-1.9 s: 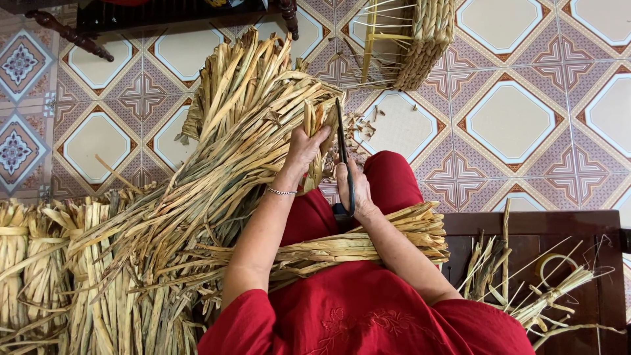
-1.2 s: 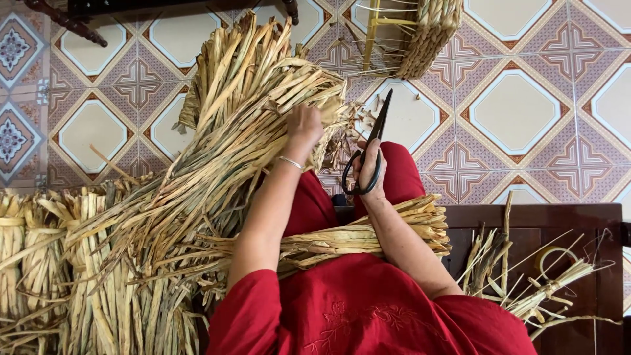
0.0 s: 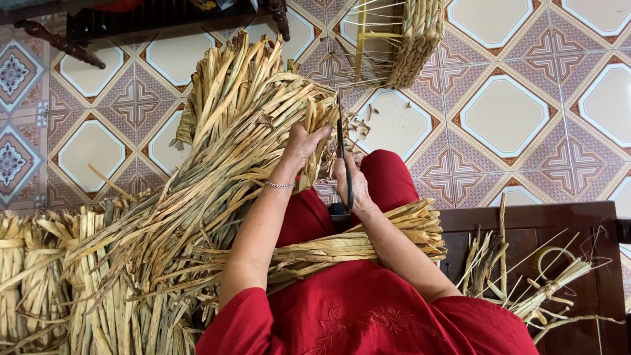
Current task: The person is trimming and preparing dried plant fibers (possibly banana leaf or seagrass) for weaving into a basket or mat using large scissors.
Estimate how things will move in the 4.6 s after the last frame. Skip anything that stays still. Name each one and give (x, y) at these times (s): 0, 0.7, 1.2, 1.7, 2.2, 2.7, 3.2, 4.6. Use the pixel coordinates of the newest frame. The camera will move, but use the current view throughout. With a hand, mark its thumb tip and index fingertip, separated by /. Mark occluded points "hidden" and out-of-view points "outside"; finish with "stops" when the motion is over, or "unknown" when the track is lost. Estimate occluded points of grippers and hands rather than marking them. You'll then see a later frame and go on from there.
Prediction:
large black scissors: (342, 150) (369, 146) (370, 147) (348, 147) (339, 152) (338, 154) (332, 156) (387, 140)
handful of dried plant fibers: (314, 140) (285, 130) (305, 142) (300, 152) (307, 146) (274, 147) (245, 123) (318, 168)
left hand: (331, 129)/(327, 130) (307, 111)/(301, 101) (307, 131)/(301, 129) (318, 136)/(317, 135) (325, 132)/(327, 132) (299, 130)/(291, 132) (246, 103)/(243, 106) (334, 169)/(331, 172)
right hand: (340, 159)/(343, 151) (373, 143)/(354, 147) (377, 144)/(356, 146) (351, 151)/(341, 162) (336, 159)/(339, 158) (338, 156)/(335, 160) (327, 161)/(331, 168) (363, 149)/(374, 136)

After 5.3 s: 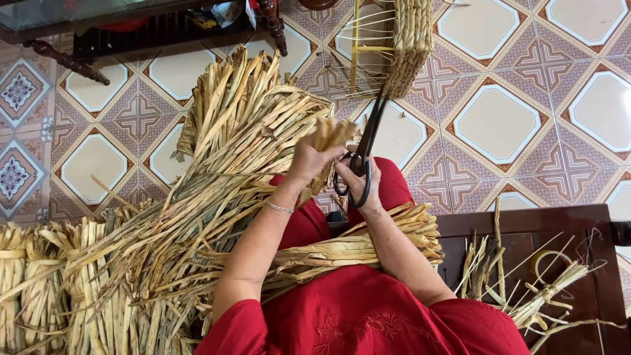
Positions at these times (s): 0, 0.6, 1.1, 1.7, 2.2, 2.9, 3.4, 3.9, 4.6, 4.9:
large black scissors: (364, 150) (339, 157) (356, 154) (356, 154) (366, 149) (381, 142) (339, 154) (336, 159) (331, 161) (331, 161)
handful of dried plant fibers: (325, 153) (307, 146) (267, 145) (282, 142) (300, 136) (320, 148) (304, 148) (310, 155) (305, 152) (304, 152)
left hand: (345, 147)/(343, 145) (324, 138)/(321, 133) (287, 115)/(280, 109) (290, 123)/(289, 132) (309, 131)/(300, 134) (340, 149)/(331, 155) (318, 129)/(319, 124) (322, 141)/(320, 140) (316, 135)/(316, 133) (315, 136)/(314, 134)
right hand: (337, 166)/(348, 150) (341, 168)/(331, 159) (354, 154)/(342, 159) (357, 152)/(343, 160) (359, 148)/(348, 151) (354, 151)/(369, 135) (338, 164)/(335, 154) (334, 166)/(329, 162) (331, 168)/(326, 163) (331, 169)/(331, 169)

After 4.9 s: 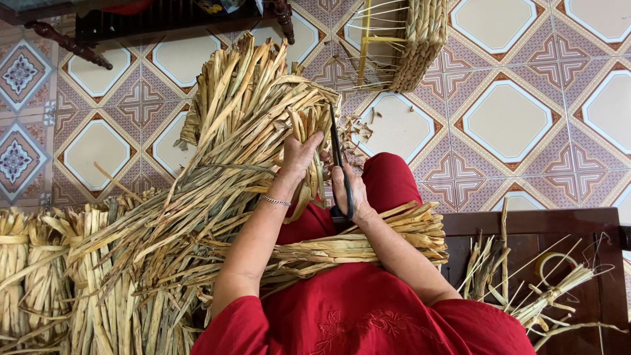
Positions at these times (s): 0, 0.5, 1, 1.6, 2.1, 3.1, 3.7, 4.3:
large black scissors: (337, 160) (340, 157) (362, 149) (364, 150) (342, 152) (338, 156) (364, 149) (361, 148)
handful of dried plant fibers: (310, 150) (311, 154) (294, 139) (296, 140) (300, 145) (304, 152) (304, 132) (307, 125)
left hand: (322, 134)/(321, 131) (325, 142)/(323, 140) (295, 133)/(294, 139) (307, 134)/(302, 138) (316, 135)/(311, 133) (320, 139)/(316, 129) (307, 134)/(306, 128) (320, 124)/(315, 120)
right hand: (337, 168)/(337, 167) (338, 166)/(336, 163) (366, 145)/(348, 153) (368, 147)/(350, 154) (343, 159)/(339, 151) (334, 165)/(337, 163) (367, 146)/(349, 152) (364, 148)/(350, 154)

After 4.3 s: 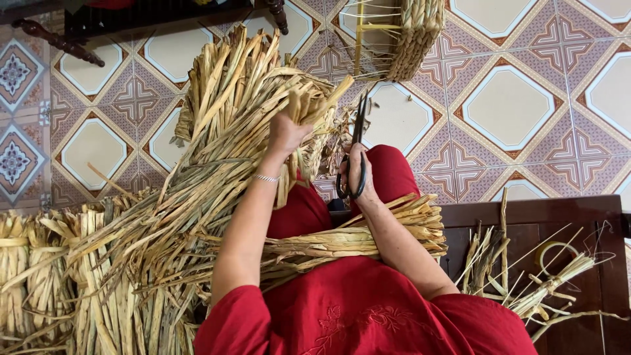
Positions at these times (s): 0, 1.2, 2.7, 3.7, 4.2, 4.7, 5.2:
large black scissors: (356, 144) (349, 146) (367, 128) (478, 45) (465, 98) (443, 114) (414, 105)
handful of dried plant fibers: (301, 123) (311, 145) (326, 173) (372, 114) (393, 183) (379, 201) (359, 170)
left hand: (314, 121)/(308, 117) (332, 132)/(330, 125) (342, 183)/(344, 127) (258, 208)/(239, 157) (320, 139)/(305, 153) (317, 172)/(310, 175) (306, 148)/(309, 152)
right hand: (359, 145)/(345, 150) (348, 154)/(341, 146) (339, 141)/(344, 129) (443, 49)/(450, 41) (439, 132)/(437, 106) (419, 148)/(414, 123) (383, 127)/(387, 117)

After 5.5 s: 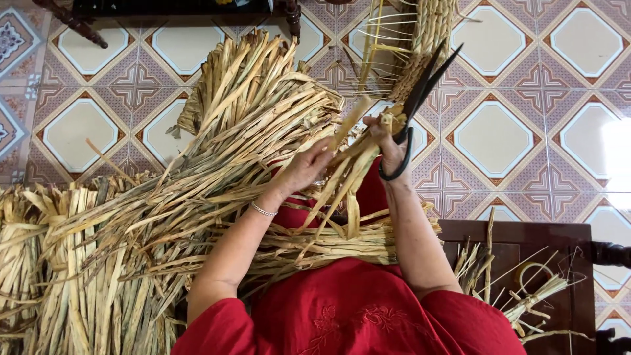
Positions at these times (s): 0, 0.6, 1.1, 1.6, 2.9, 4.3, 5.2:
large black scissors: (408, 113) (402, 117) (395, 122) (430, 119) (415, 125) (411, 126) (383, 119)
handful of dried plant fibers: (360, 163) (352, 165) (352, 177) (370, 186) (370, 172) (361, 168) (349, 177)
left hand: (334, 152)/(341, 140) (343, 151)/(344, 144) (341, 156)/(343, 149) (306, 159)/(288, 158) (342, 201)/(332, 152) (355, 133)/(364, 128) (332, 140)/(344, 115)
right hand: (378, 132)/(380, 120) (370, 136)/(373, 120) (357, 141)/(368, 134) (399, 146)/(405, 127) (392, 146)/(391, 133) (372, 150)/(374, 135) (345, 149)/(351, 132)

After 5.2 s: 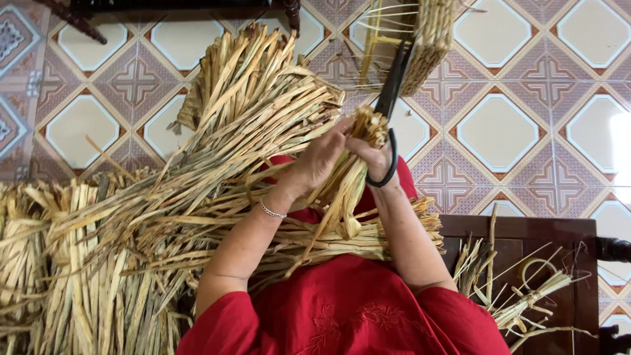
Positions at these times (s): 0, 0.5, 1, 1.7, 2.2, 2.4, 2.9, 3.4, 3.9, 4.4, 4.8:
large black scissors: (385, 113) (527, 79) (490, 64) (419, 33) (359, 41) (360, 37) (386, 138) (355, 180) (337, 163) (351, 152) (359, 156)
handful of dried plant fibers: (350, 173) (406, 130) (510, 56) (378, 97) (339, 107) (326, 111) (197, 83) (158, 87) (156, 86) (162, 98) (171, 94)
left hand: (332, 135)/(345, 110) (271, 172)/(260, 131) (269, 174)/(262, 138) (397, 146)/(345, 31) (367, 123)/(360, 89) (349, 126)/(349, 104) (180, 54)/(185, 55) (82, 69)/(91, 71) (64, 68)/(79, 70) (67, 77)/(79, 82) (83, 72)/(95, 76)
right hand: (346, 144)/(352, 127) (488, 91)/(503, 73) outside (355, 67)/(388, 10) (310, 77)/(342, 26) (321, 92)/(352, 11) (397, 138)/(366, 141) (372, 175)/(340, 188) (353, 147)/(322, 170) (355, 149)/(338, 159) (365, 151)/(345, 161)

